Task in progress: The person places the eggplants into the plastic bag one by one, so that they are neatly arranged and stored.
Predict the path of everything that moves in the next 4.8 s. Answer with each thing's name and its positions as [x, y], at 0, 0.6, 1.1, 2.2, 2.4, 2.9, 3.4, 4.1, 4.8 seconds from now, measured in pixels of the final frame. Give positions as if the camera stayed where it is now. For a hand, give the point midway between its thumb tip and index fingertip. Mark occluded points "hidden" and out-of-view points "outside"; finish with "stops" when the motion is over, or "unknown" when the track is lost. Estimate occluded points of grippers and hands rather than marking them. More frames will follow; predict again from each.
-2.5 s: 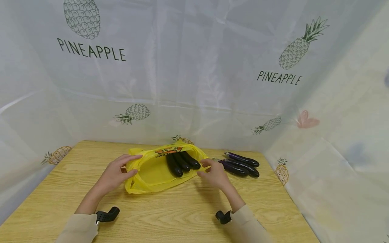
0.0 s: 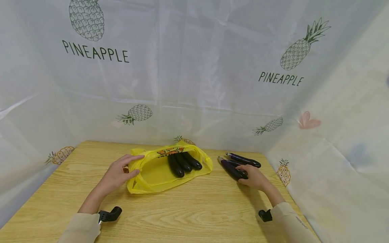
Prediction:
dark purple eggplant: [233, 171] [233, 172] [230, 173] [222, 174] [217, 174] [205, 175] [194, 174] [180, 173] [173, 171]
right hand: [239, 177] [240, 179] [237, 181] [229, 182] [224, 182] [211, 183] [200, 183] [185, 182] [175, 180]

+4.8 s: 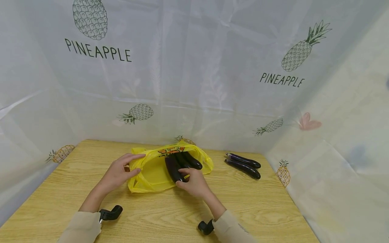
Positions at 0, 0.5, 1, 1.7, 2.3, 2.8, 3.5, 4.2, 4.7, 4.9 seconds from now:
right hand: [176, 179] [174, 181] [174, 181] [171, 178] [171, 178] [172, 177] [176, 177] [220, 168] [245, 165] [249, 166]

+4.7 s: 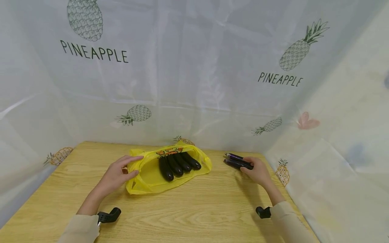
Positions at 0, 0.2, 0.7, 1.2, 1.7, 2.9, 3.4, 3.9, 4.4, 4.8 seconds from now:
dark purple eggplant: [237, 166] [237, 166] [241, 167] [242, 167] [242, 168] [234, 168] [216, 169] [194, 172] [176, 171] [165, 172]
right hand: [245, 165] [248, 166] [252, 170] [251, 171] [253, 173] [243, 175] [224, 176] [201, 181] [180, 181] [170, 181]

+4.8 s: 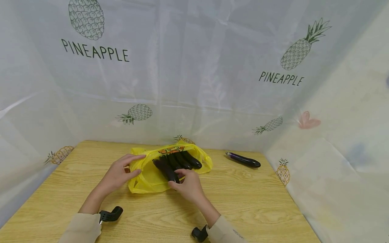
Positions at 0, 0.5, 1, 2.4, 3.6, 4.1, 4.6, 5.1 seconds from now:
dark purple eggplant: [167, 171] [160, 174] [158, 175] [157, 170] [160, 172] stops
right hand: [170, 180] [164, 183] [163, 183] [160, 179] [217, 168] [247, 161] [253, 163] [253, 164]

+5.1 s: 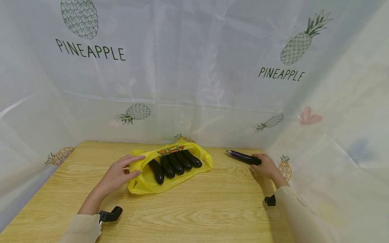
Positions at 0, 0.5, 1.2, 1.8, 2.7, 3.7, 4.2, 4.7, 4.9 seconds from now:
dark purple eggplant: [245, 158] [244, 157] [240, 159] [231, 165] [200, 175] [164, 175] [154, 177] [152, 182] [152, 182]
right hand: [254, 162] [254, 164] [250, 166] [241, 171] [209, 183] [171, 183] [159, 185] [154, 189] [154, 191]

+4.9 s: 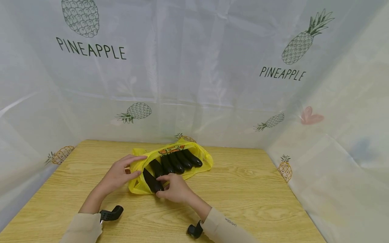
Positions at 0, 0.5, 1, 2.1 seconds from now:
right hand: [155, 190] [151, 185] [150, 182] [153, 181]

